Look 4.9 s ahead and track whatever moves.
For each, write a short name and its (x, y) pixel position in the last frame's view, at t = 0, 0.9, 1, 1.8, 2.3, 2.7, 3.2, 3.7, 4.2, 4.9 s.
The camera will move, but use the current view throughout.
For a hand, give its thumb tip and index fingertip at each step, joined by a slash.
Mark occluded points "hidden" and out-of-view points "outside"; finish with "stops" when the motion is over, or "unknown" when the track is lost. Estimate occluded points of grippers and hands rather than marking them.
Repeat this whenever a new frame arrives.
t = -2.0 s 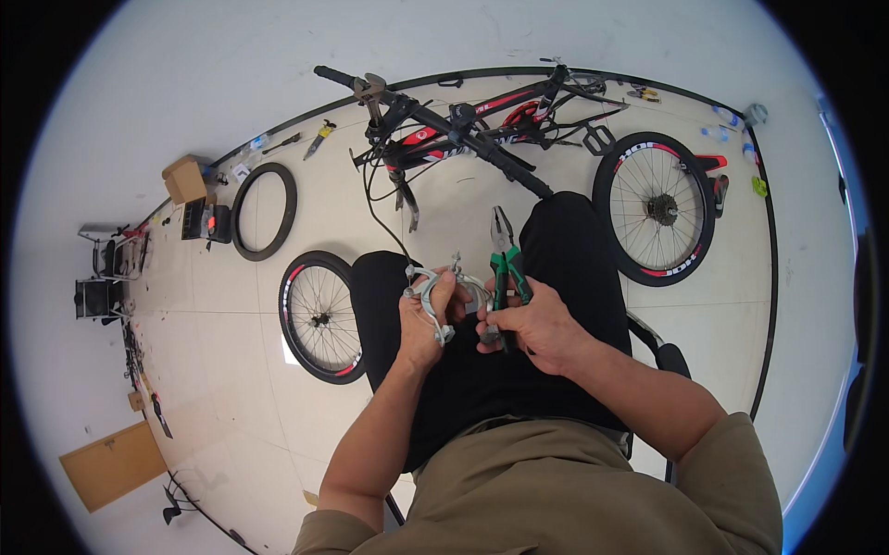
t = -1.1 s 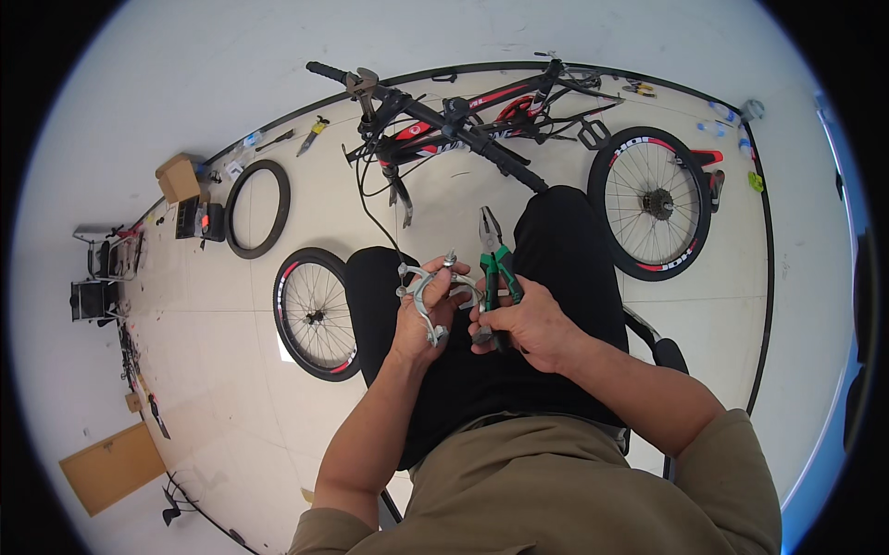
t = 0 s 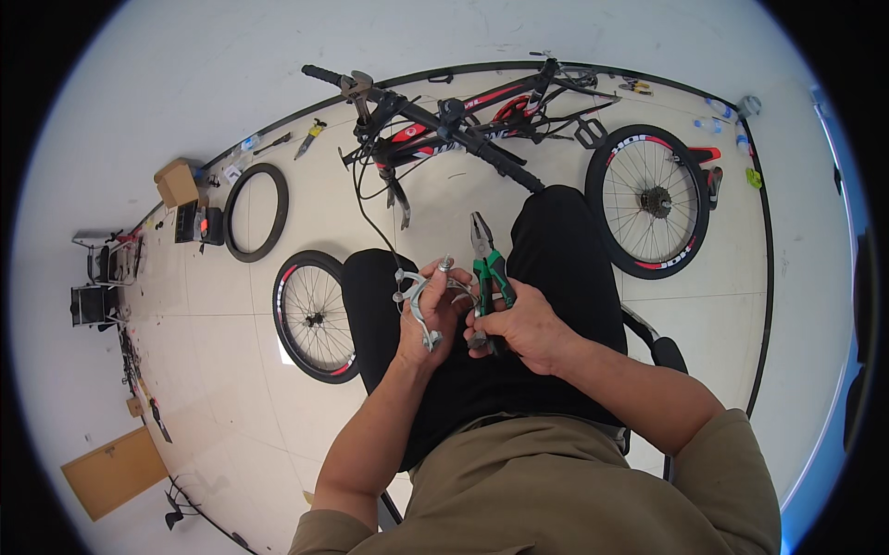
green-handled pliers: (488, 264) (495, 249) (496, 254) stops
left hand: (438, 269)/(452, 267) (438, 270)/(442, 276) (442, 270)/(445, 278) (455, 275)/(459, 284) stops
right hand: (473, 324)/(473, 299) (498, 297)/(493, 279) (496, 287)/(495, 271) (470, 273)/(487, 288) (480, 287)/(488, 288) (476, 287)/(486, 289) (477, 285)/(483, 284) (481, 287)/(482, 280) (481, 285)/(480, 279) (482, 295)/(473, 270)

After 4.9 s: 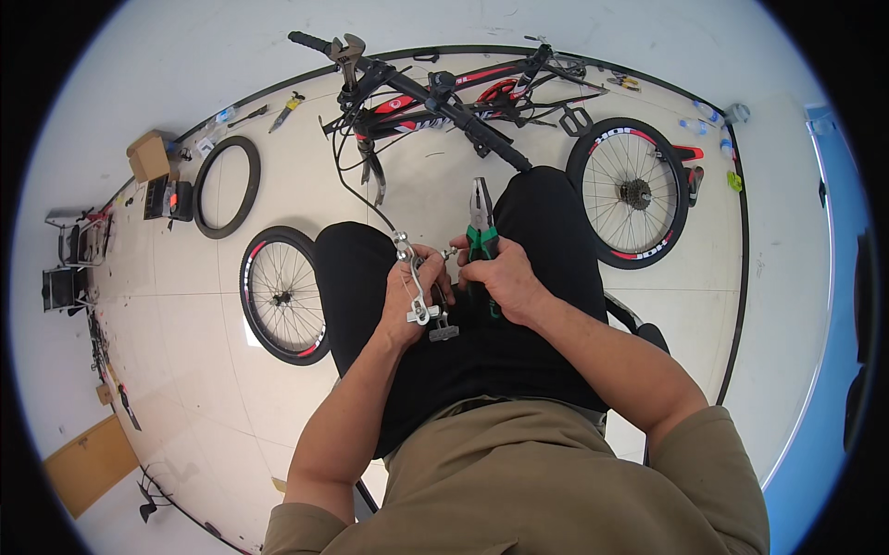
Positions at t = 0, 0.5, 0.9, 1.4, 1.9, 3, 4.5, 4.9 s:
silver bicycle brake caliper: (420, 275) (417, 275) (416, 275) (391, 275) (376, 279) (392, 278) (384, 279) (385, 277)
green-handled pliers: (482, 234) (496, 223) (499, 219) (509, 219) (502, 221) (489, 231) (477, 246) (484, 243)
left hand: (437, 253)/(438, 261) (436, 252)/(437, 260) (435, 253)/(436, 260) (402, 242)/(416, 264) (394, 242)/(402, 280) (414, 241)/(419, 277) (412, 246)/(449, 239) (407, 244)/(424, 274)
right hand: (462, 273)/(453, 247) (471, 258)/(462, 226) (473, 253)/(463, 225) (483, 249)/(476, 225) (482, 253)/(474, 232) (467, 272)/(445, 252) (458, 288)/(431, 258) (462, 278)/(447, 258)

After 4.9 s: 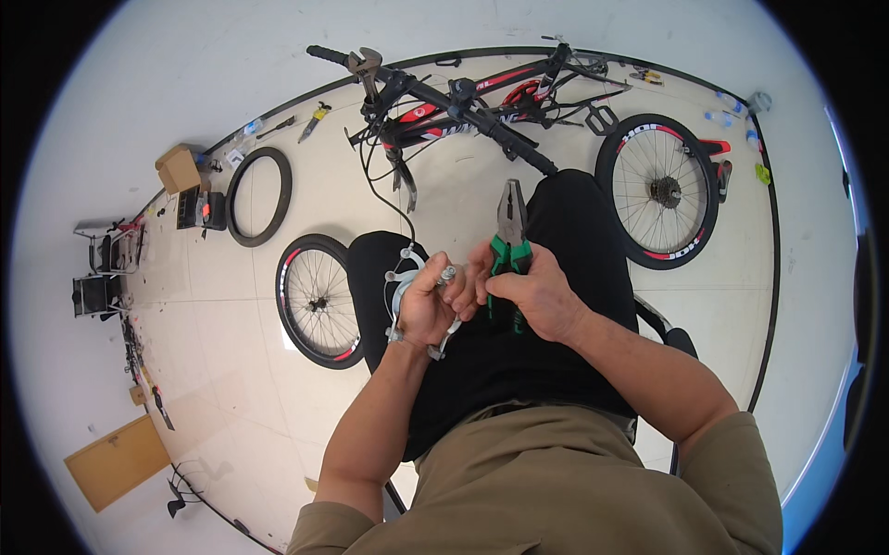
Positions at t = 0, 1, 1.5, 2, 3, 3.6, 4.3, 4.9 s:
green-handled pliers: (511, 250) (503, 258) (504, 232) (566, 188) (601, 199) (616, 208) (658, 196) (598, 230)
left hand: (437, 251)/(454, 281) (448, 250)/(456, 271) (435, 248)/(448, 291) (437, 245)/(451, 281) (433, 244)/(444, 272) stops
right hand: (490, 285)/(475, 265) (488, 281)/(473, 263) (501, 267)/(503, 259) (569, 231)/(578, 184) (596, 248)/(612, 196) (624, 237)/(609, 211) (683, 220)/(622, 185) (587, 258)/(615, 219)

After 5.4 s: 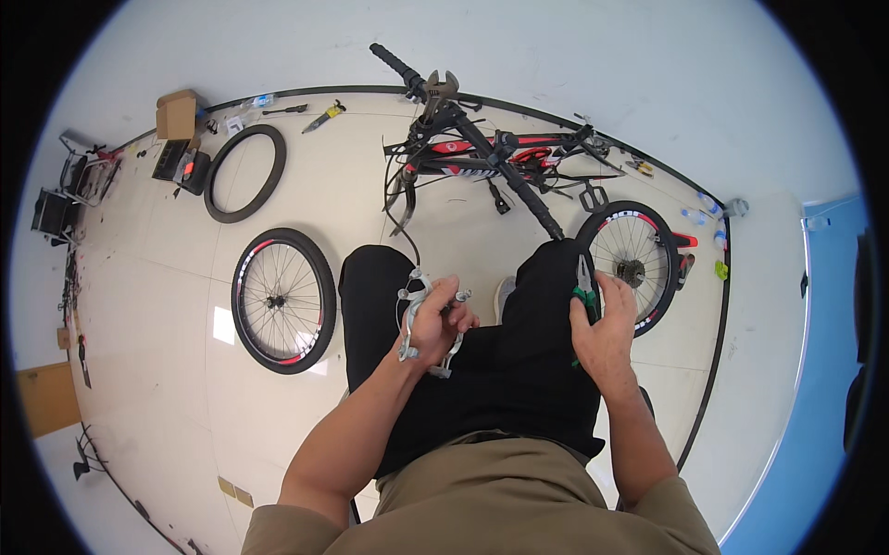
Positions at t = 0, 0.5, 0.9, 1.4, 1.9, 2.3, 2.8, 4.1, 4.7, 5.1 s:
left hand: (451, 275)/(450, 300) (459, 284)/(455, 306) (455, 283)/(449, 309) (455, 289)/(454, 308) (457, 293)/(458, 307) (458, 294)/(462, 304) (462, 293)/(467, 303) stops
right hand: (576, 304)/(597, 275) (478, 307)/(476, 307) (481, 301)/(480, 296) (479, 306)/(472, 299) (479, 306)/(474, 298) (480, 305)/(475, 298) (482, 306)/(477, 298) (493, 306)/(486, 299) (492, 300)/(488, 299) (515, 305)/(496, 278)

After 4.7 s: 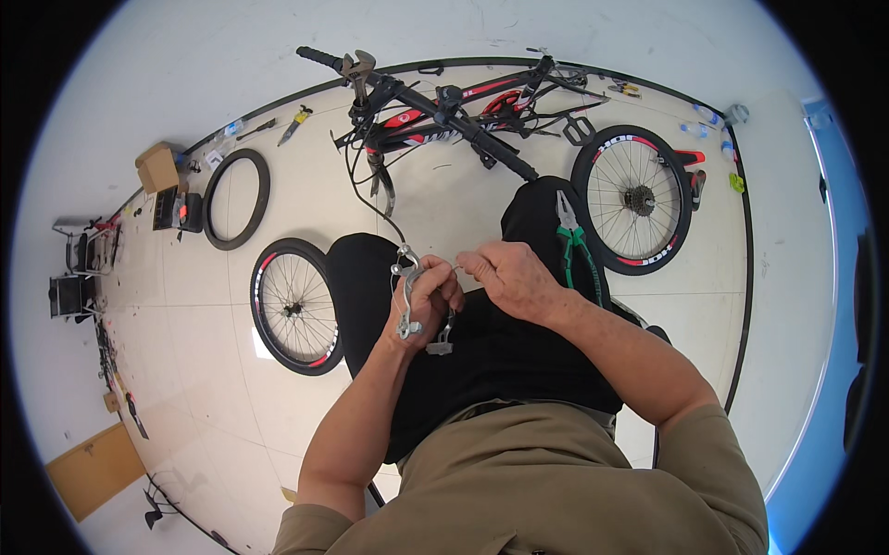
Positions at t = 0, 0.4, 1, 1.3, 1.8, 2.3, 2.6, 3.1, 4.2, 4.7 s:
silver bicycle brake caliper: (417, 283) (416, 283) (417, 284) (416, 283) (420, 281) (424, 277) (428, 274) (431, 278) (433, 284) (440, 276)
left hand: (444, 263)/(444, 274) (444, 263)/(444, 274) (445, 263)/(445, 274) (441, 262)/(447, 270) (444, 272)/(450, 243) (440, 286)/(448, 242) (441, 283)/(450, 245) (445, 267)/(449, 255) (454, 271)/(452, 264) (459, 266)/(461, 264)
right hand: (472, 262)/(471, 262) (500, 261)/(473, 238) (499, 264)/(466, 241) (496, 267)/(466, 244) (491, 271)/(457, 244) (493, 272)/(464, 244) (487, 272)/(463, 257) (471, 263)/(464, 257) (471, 260)/(466, 257) (467, 256)/(476, 260)

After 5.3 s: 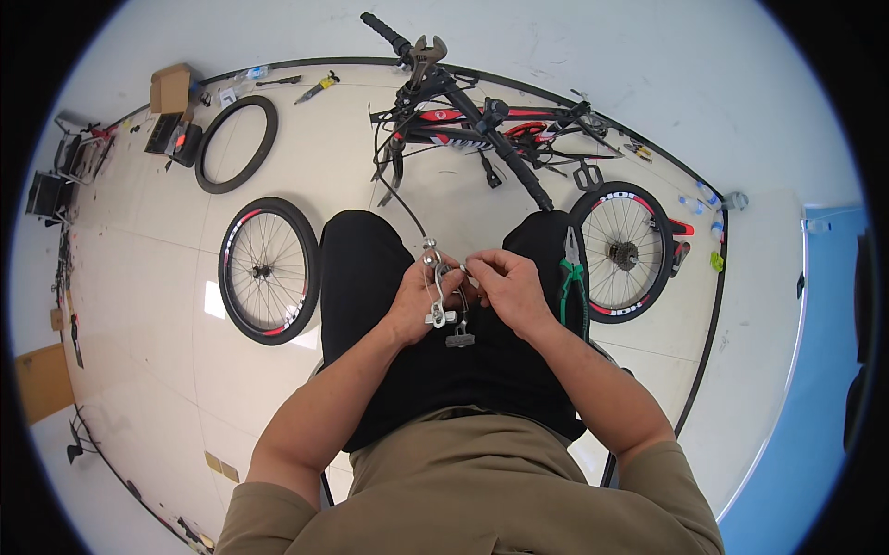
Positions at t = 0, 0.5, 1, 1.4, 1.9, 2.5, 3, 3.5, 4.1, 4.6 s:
right hand: (473, 271)/(469, 260) (476, 273)/(469, 254) (482, 278)/(470, 255) (482, 276)/(471, 253) (486, 280)/(471, 253) (485, 271)/(473, 258) (477, 263)/(470, 263) (477, 262)/(472, 264) (475, 262)/(471, 265) (494, 276)/(476, 261)

